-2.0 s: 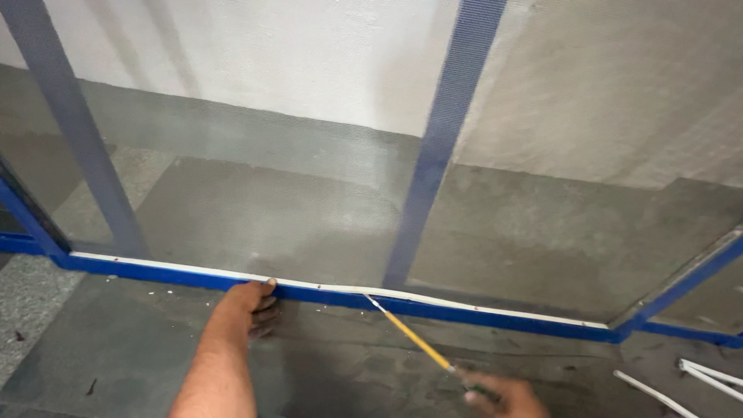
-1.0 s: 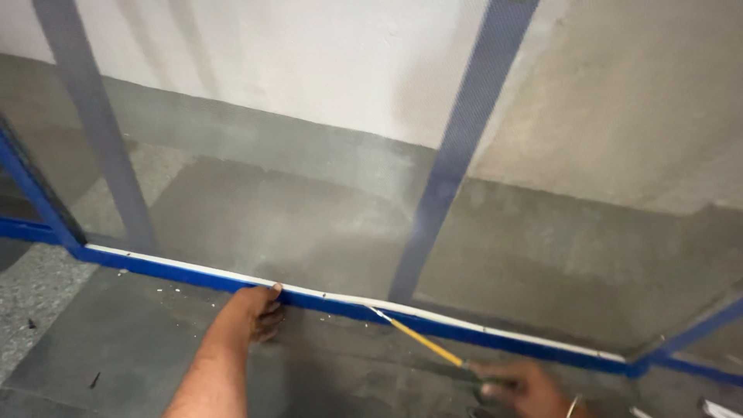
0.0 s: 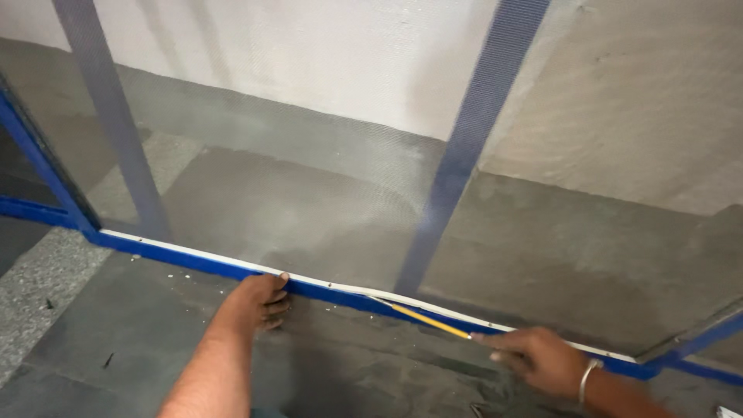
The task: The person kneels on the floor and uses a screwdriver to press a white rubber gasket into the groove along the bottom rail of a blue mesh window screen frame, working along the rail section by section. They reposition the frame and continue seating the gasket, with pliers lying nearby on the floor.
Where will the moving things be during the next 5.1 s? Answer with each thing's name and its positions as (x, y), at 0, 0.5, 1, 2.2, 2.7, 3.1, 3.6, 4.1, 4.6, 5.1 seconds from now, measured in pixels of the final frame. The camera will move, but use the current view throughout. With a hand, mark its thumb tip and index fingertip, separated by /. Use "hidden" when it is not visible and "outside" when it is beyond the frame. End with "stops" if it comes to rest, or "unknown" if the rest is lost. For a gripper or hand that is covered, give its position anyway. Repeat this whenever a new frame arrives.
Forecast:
green-handled screwdriver with yellow shaft: (453, 330) (439, 341) (431, 339) (376, 313) (358, 308) (368, 317) (368, 323) (360, 333) (352, 299) (334, 291)
blue mesh screen frame: (375, 154) (375, 153) (376, 156) (381, 151) (383, 153) (389, 141) (392, 143) (391, 141) (385, 144) (386, 145)
left hand: (287, 277)/(284, 285) (284, 278)/(279, 285) (293, 278)/(284, 284) (297, 272)/(293, 279) (305, 269)/(297, 278) (306, 266)/(295, 272) (299, 270)/(296, 279) (304, 266)/(301, 274) (303, 265)/(299, 273) (302, 265)/(296, 270)
right hand: (501, 362)/(474, 337) (480, 374)/(463, 351) (470, 372)/(452, 344) (416, 344)/(394, 317) (396, 335)/(392, 323) (399, 349)/(393, 341) (401, 361)/(388, 332) (383, 371)/(375, 342) (382, 330)/(372, 307) (366, 318)/(354, 299)

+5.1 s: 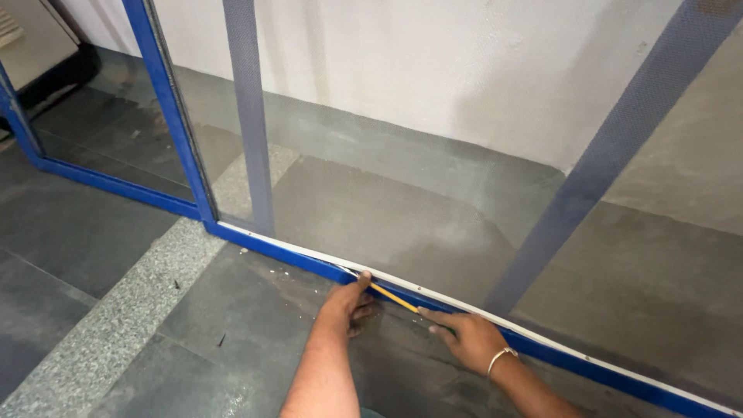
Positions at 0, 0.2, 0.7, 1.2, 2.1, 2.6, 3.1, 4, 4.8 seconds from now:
green-handled screwdriver with yellow shaft: (402, 303) (383, 297) (376, 288) (362, 281) (538, 353) (498, 338) (469, 309) (447, 308) (522, 383)
blue mesh screen frame: (462, 163) (458, 164) (455, 162) (445, 165) (546, 189) (548, 200) (554, 200) (552, 201) (582, 207)
long white gasket strip: (430, 294) (428, 293) (423, 289) (393, 278) (536, 326) (536, 326) (536, 326) (536, 326) (587, 358)
left hand: (370, 273)/(362, 278) (372, 274)/(364, 282) (376, 273)/(372, 280) (365, 269)/(366, 281) (342, 284)/(336, 284) (332, 281)/(317, 264) (339, 279)/(324, 261) (337, 274)/(328, 256) (360, 271)/(342, 278)
right hand: (433, 334)/(421, 313) (413, 326)/(403, 306) (411, 318)/(405, 292) (395, 307)/(387, 288) (597, 390)/(579, 362) (551, 373)/(530, 341) (521, 326)/(513, 311) (492, 340)/(477, 318) outside/(584, 406)

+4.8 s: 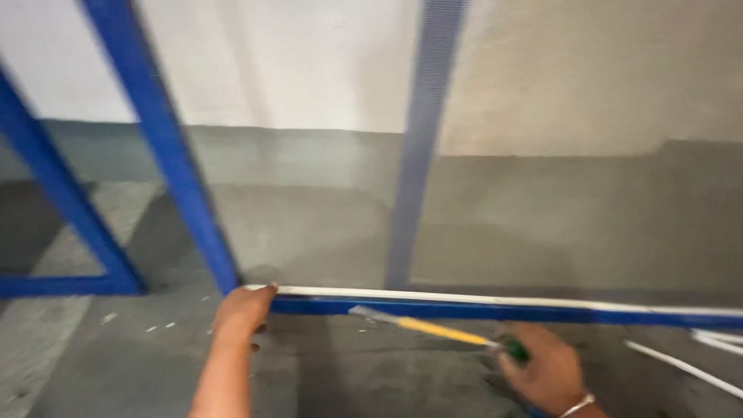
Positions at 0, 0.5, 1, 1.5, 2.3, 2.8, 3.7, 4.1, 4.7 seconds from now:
green-handled screwdriver with yellow shaft: (453, 334) (704, 331) (644, 324) (511, 335) (374, 323) (366, 313) (365, 319) (480, 316) (303, 325)
blue mesh screen frame: (459, 163) (472, 157) (450, 165) (388, 155) (388, 161) (386, 164) (387, 168) (359, 163) (329, 168)
long white gasket strip: (476, 300) (483, 298) (457, 281) (382, 302) (343, 311) stops
left hand: (277, 287)/(262, 301) (331, 276)/(334, 282) (292, 236)/(287, 239) (312, 279)/(317, 281) (323, 344)/(330, 324) (316, 320)/(317, 304) (317, 327)/(313, 313) (425, 317)/(426, 302) (251, 337)/(247, 322)
right hand: (498, 350)/(504, 333) (639, 325)/(625, 327) (596, 315)/(588, 318) (468, 324)/(451, 328) (597, 297)/(608, 297) (646, 290)/(673, 294) (650, 294)/(667, 282) (592, 289)/(601, 274) (568, 271)/(599, 264)

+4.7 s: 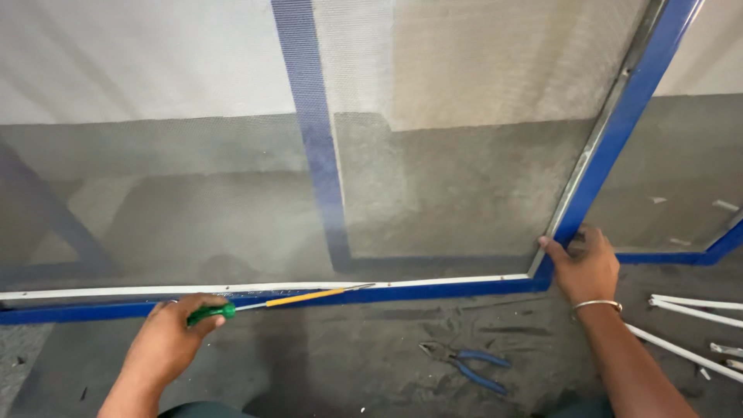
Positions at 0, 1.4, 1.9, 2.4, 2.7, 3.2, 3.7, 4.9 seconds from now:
green-handled screwdriver with yellow shaft: (279, 302) (296, 288) (294, 300) (290, 305) (310, 324) (414, 303) (282, 314) (308, 287)
blue mesh screen frame: (302, 151) (316, 164) (312, 152) (310, 149) (317, 155) (317, 162) (312, 160) (319, 161)
long white gasket strip: (250, 288) (250, 288) (250, 288) (250, 288) (250, 288) (250, 288) (250, 288) (232, 257)
left hand: (228, 313)/(225, 300) (243, 298)/(245, 280) (243, 319)/(238, 305) (249, 330)/(236, 326) (263, 349)/(255, 340) (371, 314)/(356, 308) (243, 333)/(227, 333) (271, 298)/(266, 280)
right hand: (542, 240)/(576, 232) (585, 234)/(613, 239) (575, 229)/(602, 231) (576, 235)/(606, 242) (588, 242)/(616, 254) (588, 246)/(617, 251) (576, 242)/(602, 244) (582, 245)/(607, 243)

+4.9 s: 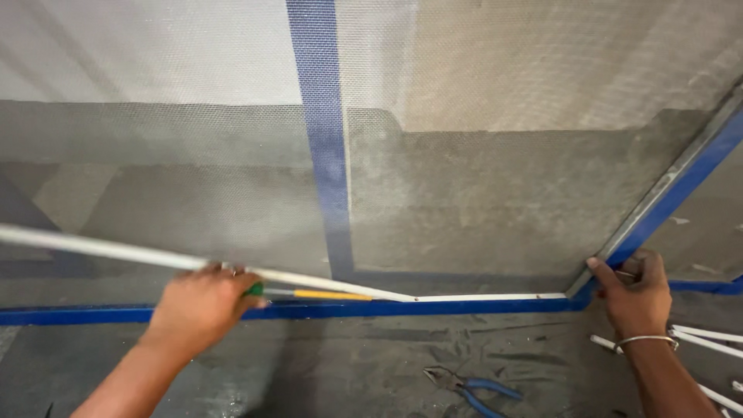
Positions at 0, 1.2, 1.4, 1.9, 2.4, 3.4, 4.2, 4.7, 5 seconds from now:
green-handled screwdriver with yellow shaft: (302, 294) (553, 241) (498, 196) (309, 290) (312, 292) (238, 278) (417, 252) (454, 244) (473, 239)
blue-handled pliers: (471, 388) (471, 388) (471, 388) (471, 388) (471, 388) (471, 388) (448, 376) (443, 367) (599, 295)
blue mesh screen frame: (319, 157) (304, 125) (301, 127) (300, 119) (312, 123) (320, 148) (285, 128) stops
long white gasket strip: (221, 268) outside (711, 277) (649, 318) (690, 322) (729, 366) stops
left hand: (262, 305)/(258, 284) (515, 278)/(516, 265) (469, 253)/(470, 241) (261, 301)/(265, 281) (270, 309)/(272, 289) (192, 255)/(186, 248) (420, 211)/(421, 229) (479, 251)/(470, 247) (498, 249)/(489, 240)
right hand: (593, 262)/(619, 261) (575, 261)/(582, 226) (558, 278)/(558, 241) (559, 281)/(548, 279) (639, 294)/(612, 295) (535, 286)/(554, 282) (438, 387)/(446, 343) (457, 373)/(466, 352) (581, 298)/(586, 266)

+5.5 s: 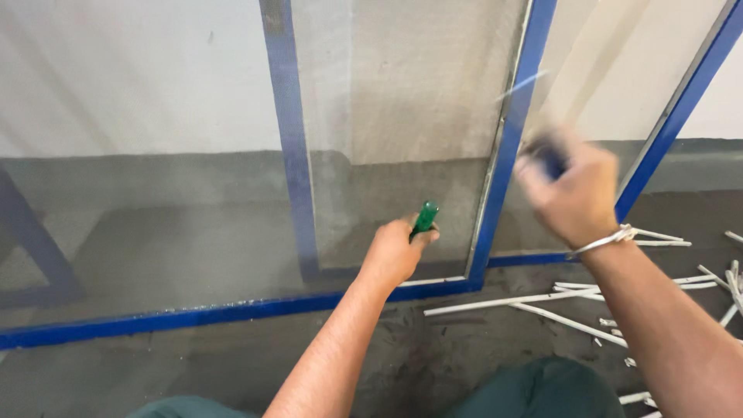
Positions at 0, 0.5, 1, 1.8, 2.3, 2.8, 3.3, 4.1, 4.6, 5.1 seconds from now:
green-handled screwdriver with yellow shaft: (421, 228) (418, 218) (414, 220) (410, 237) (417, 317) (433, 355) (480, 290) (468, 308) (464, 315) (465, 307)
blue-handled pliers: (543, 157) (474, 197) (461, 214) (490, 330) stops
blue mesh screen frame: (255, 163) (255, 163) (255, 163) (255, 163) (270, 176) (271, 174) (276, 178) (268, 181) (278, 184) (279, 185)
left hand: (436, 235)/(431, 230) (432, 223)/(426, 218) (426, 222)/(423, 216) (422, 243)/(417, 229) (353, 311)/(347, 294) (354, 311)/(350, 292) (354, 314)/(352, 297) (346, 318)/(345, 299) (345, 323)/(345, 304) (344, 324)/(346, 306)
right hand: (510, 172)/(516, 166) (486, 197)/(488, 182) (476, 236)/(475, 220) (395, 197)/(397, 202) (426, 351)/(422, 338) (446, 396)/(425, 366) (532, 301)/(514, 285) (525, 329)/(492, 306) (512, 334)/(482, 309) (525, 325)/(487, 301)

